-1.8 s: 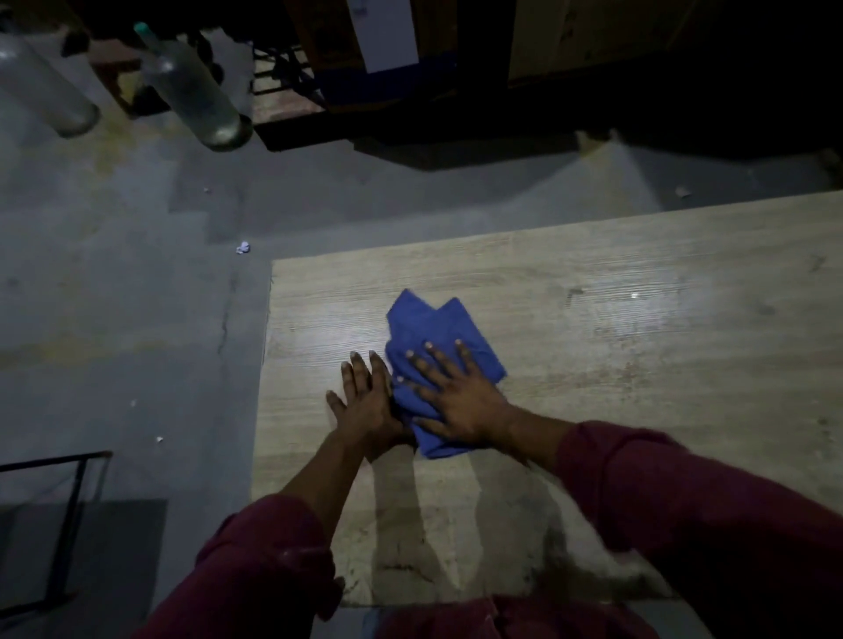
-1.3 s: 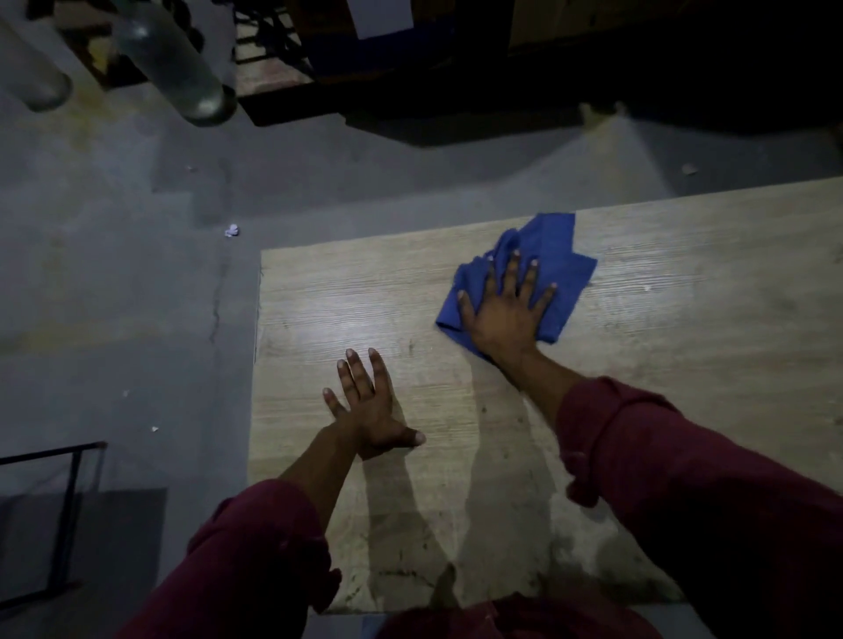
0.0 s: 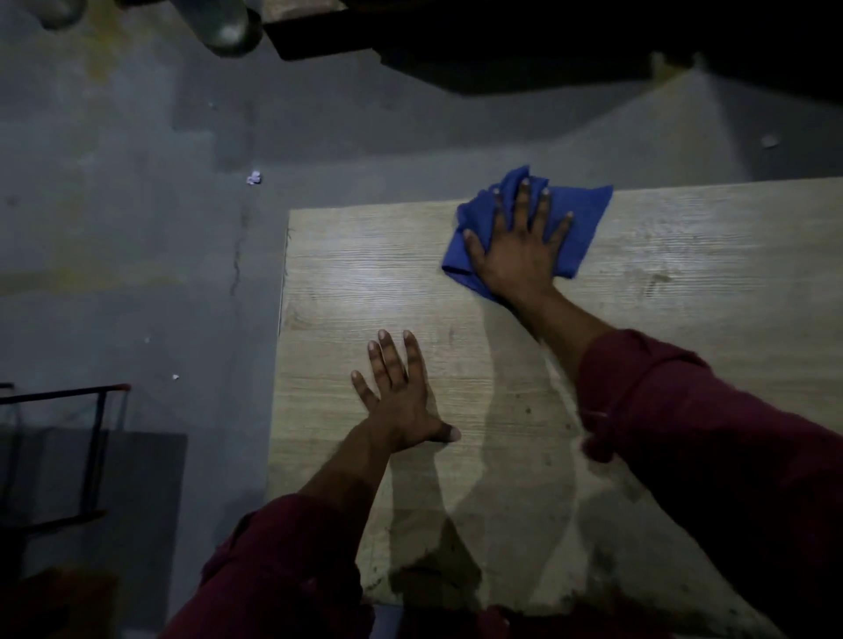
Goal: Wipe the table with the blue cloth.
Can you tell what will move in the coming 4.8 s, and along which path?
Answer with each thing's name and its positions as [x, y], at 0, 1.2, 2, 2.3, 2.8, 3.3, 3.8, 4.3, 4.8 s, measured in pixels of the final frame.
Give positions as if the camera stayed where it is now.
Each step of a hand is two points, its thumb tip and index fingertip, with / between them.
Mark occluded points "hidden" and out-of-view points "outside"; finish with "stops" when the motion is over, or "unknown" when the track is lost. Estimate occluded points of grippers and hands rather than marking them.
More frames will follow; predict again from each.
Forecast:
blue cloth: [524, 235] [466, 273] [483, 269] [383, 309] [458, 340] [464, 391] [378, 407] [493, 488] [481, 526]
left hand: [462, 443]/[407, 337] [352, 418]/[306, 340] [342, 454]/[301, 341] [336, 466]/[302, 343] [334, 469]/[299, 341] [334, 470]/[299, 342] [327, 507]/[295, 397] [309, 549]/[299, 490] [299, 562]/[288, 509]
right hand: [468, 233]/[500, 194] [421, 288]/[445, 244] [428, 273]/[466, 241] [338, 337]/[358, 289] [406, 320]/[455, 304] [419, 413]/[439, 367] [327, 427]/[351, 381] [433, 466]/[483, 445] [442, 561]/[445, 506]

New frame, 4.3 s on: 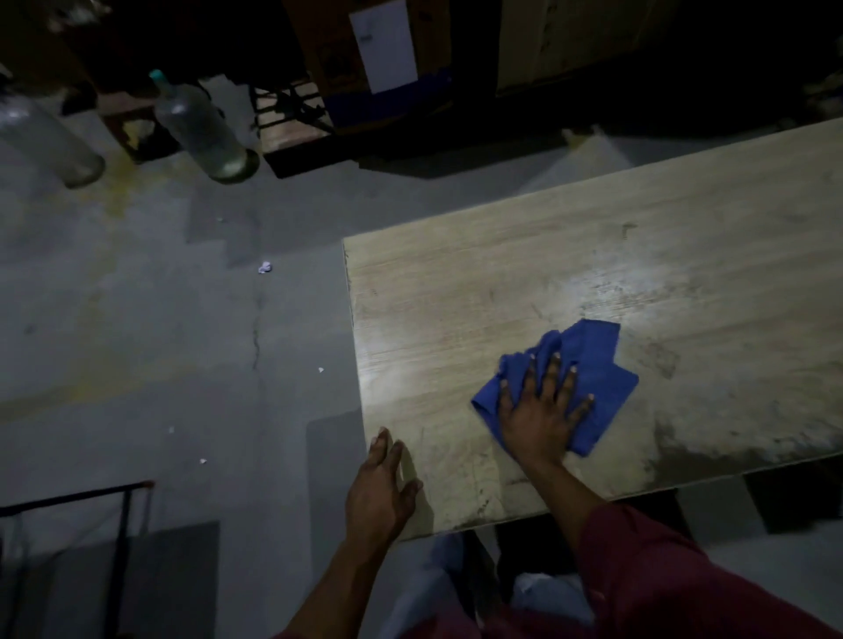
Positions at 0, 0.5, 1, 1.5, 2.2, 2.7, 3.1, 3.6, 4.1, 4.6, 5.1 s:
blue cloth: [558, 387] [558, 424] [516, 447] [501, 427] [490, 419] [463, 453] [410, 403] [488, 378] [388, 402] [410, 317] [449, 271]
left hand: [419, 482]/[397, 438] [412, 497]/[391, 456] [393, 505]/[382, 482] [365, 496]/[384, 513] [321, 431]/[351, 447] [309, 398]/[344, 417] [300, 397]/[346, 417] [300, 386]/[353, 415] [265, 375]/[319, 390] [282, 351]/[334, 363] [280, 288]/[329, 307]
right hand: [507, 384]/[540, 359] [534, 466]/[524, 417] [475, 477]/[487, 432] [463, 467]/[467, 418] [443, 432]/[470, 396] [435, 504]/[432, 452] [367, 421]/[389, 381] [448, 405]/[464, 366] [376, 449]/[362, 408] [371, 342]/[387, 305] [412, 294]/[428, 263]

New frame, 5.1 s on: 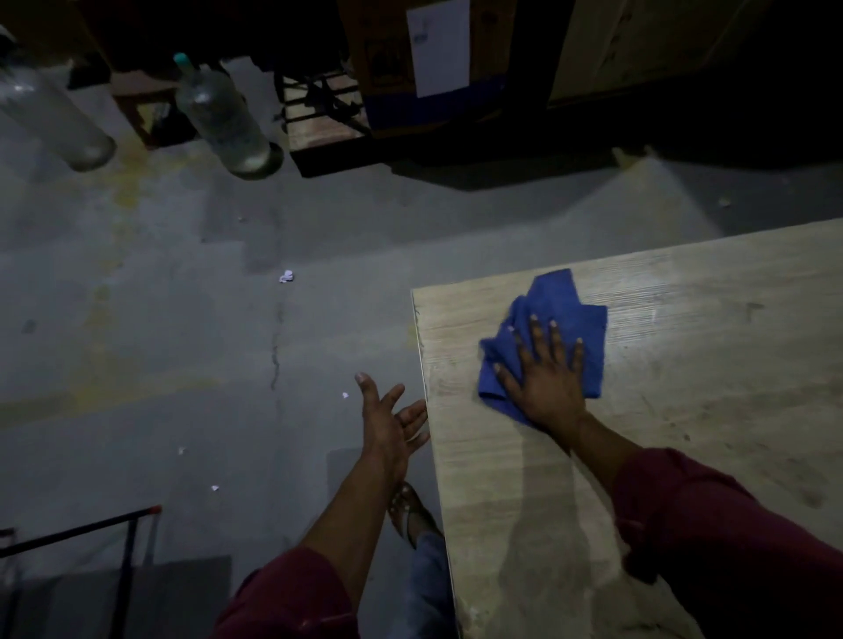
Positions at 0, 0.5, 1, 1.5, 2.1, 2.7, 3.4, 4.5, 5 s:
blue cloth: [547, 348] [514, 359] [466, 327] [532, 296] [464, 284] [494, 361] [640, 507] outside outside
left hand: [359, 372]/[404, 383] [389, 378]/[424, 396] [434, 413]/[427, 401] [431, 413]/[422, 389] [422, 395]/[421, 373] [431, 406]/[411, 400] [454, 547]/[456, 534] outside outside
right hand: [500, 370]/[518, 332] [489, 400]/[484, 356] [429, 348]/[441, 308] [486, 297]/[513, 275] [438, 273]/[466, 278] [461, 393]/[469, 351] [603, 546]/[600, 499] outside outside

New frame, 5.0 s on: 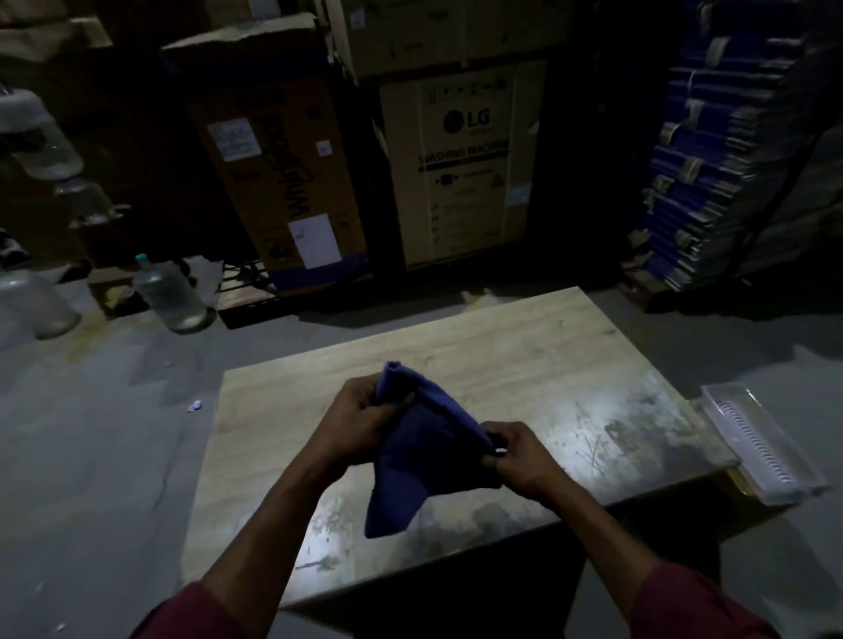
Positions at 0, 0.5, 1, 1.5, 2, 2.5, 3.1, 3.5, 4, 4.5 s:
blue cloth: [424, 448] [503, 385] [514, 365] [537, 333] [562, 323] [600, 312] [620, 311] [641, 276] [692, 368] [805, 382]
left hand: [407, 399]/[410, 411] [495, 390]/[468, 340] [454, 360]/[467, 352] [470, 319]/[460, 332] [550, 295]/[556, 299] [609, 302]/[601, 297] [602, 268]/[613, 267] [605, 224]/[606, 229] [679, 379]/[663, 345] [769, 353]/[763, 356]
right hand: [482, 464]/[474, 459] [488, 348]/[489, 353] [545, 359]/[534, 329] [597, 290]/[599, 290] [580, 306]/[571, 305] [606, 333]/[586, 314] [651, 332]/[633, 285] [698, 249]/[679, 233] [716, 380]/[709, 340] outside/[819, 388]

